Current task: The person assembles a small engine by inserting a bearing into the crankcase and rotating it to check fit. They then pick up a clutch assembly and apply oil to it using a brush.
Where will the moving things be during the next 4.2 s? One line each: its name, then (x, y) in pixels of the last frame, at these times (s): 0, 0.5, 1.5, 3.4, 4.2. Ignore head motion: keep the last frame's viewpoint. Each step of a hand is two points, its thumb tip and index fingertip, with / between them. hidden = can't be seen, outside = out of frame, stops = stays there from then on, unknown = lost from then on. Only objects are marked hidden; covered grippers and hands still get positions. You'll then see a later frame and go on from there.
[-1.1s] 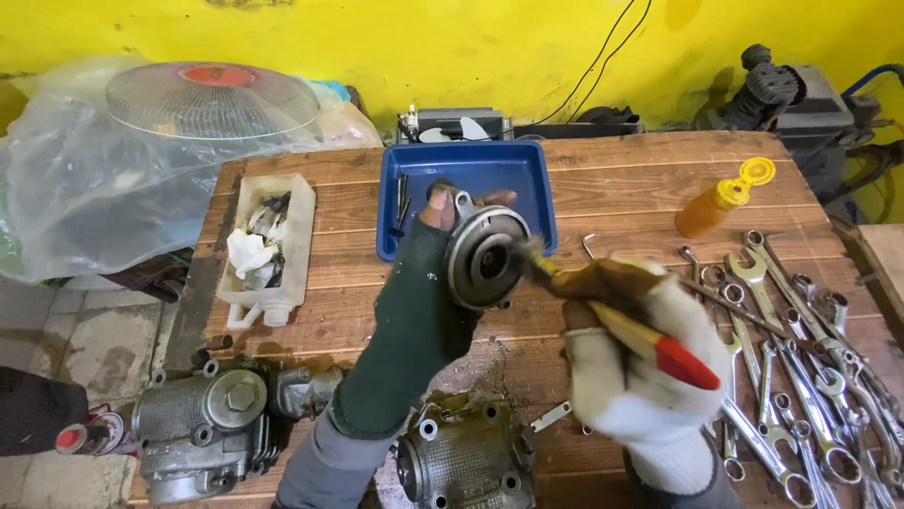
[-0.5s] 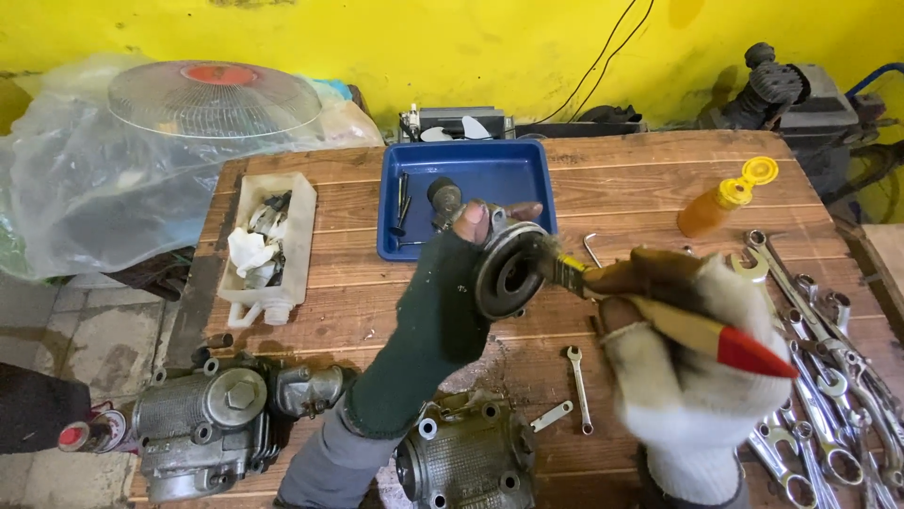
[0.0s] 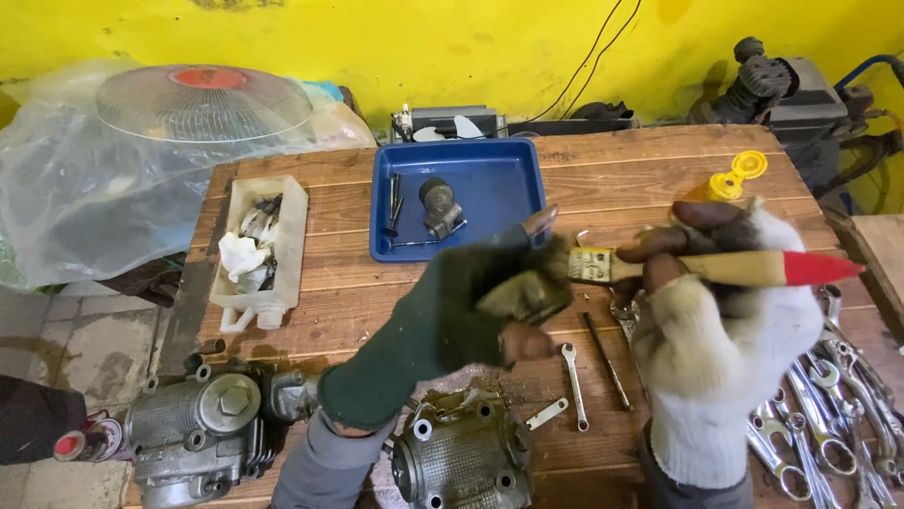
round metal engine cover: (525, 296) (508, 289) (461, 226) (455, 232) (470, 238)
wooden paintbrush with red tip: (702, 267) (731, 275) (594, 312) (548, 327) (594, 319)
left hand: (550, 338)/(554, 266) (502, 221)/(516, 225) (428, 190)/(467, 204) (405, 204)/(449, 190) (415, 197)/(473, 200)
right hand: (671, 273)/(686, 217) (703, 278)/(717, 242) (565, 301)/(561, 275) (532, 307)/(519, 290) (576, 310)/(568, 285)

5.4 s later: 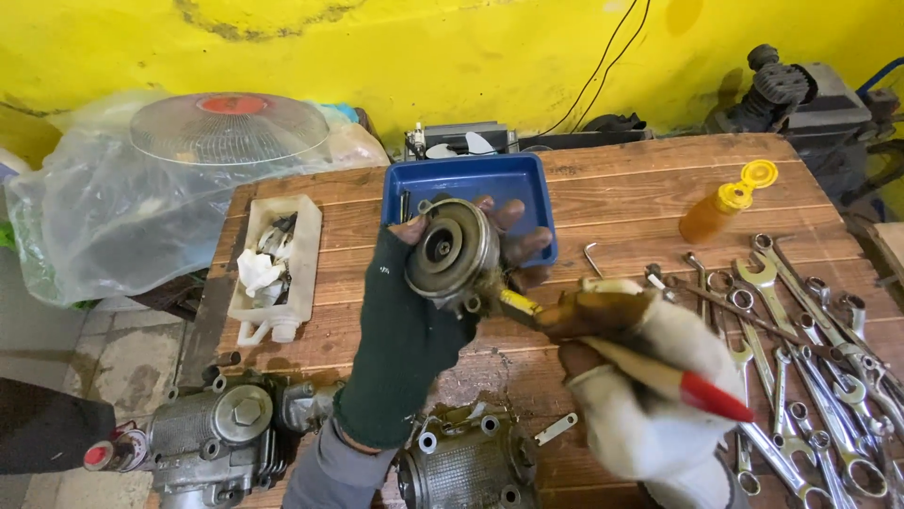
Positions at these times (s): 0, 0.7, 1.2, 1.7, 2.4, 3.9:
round metal engine cover: (452, 252) (471, 255) (509, 286) (530, 293) (521, 299) (478, 240)
wooden paintbrush with red tip: (621, 356) (650, 328) (683, 289) (720, 299) (714, 282) (627, 289)
left hand: (418, 223)/(495, 204) (445, 227)/(510, 215) (519, 287)/(525, 229) (543, 323)/(562, 270) (536, 329)/(533, 253) (420, 216)/(465, 171)
right hand: (589, 348)/(585, 306) (609, 318)/(629, 275) (646, 289)/(686, 241) (687, 290)/(727, 244) (687, 277)/(735, 232) (592, 279)/(636, 240)

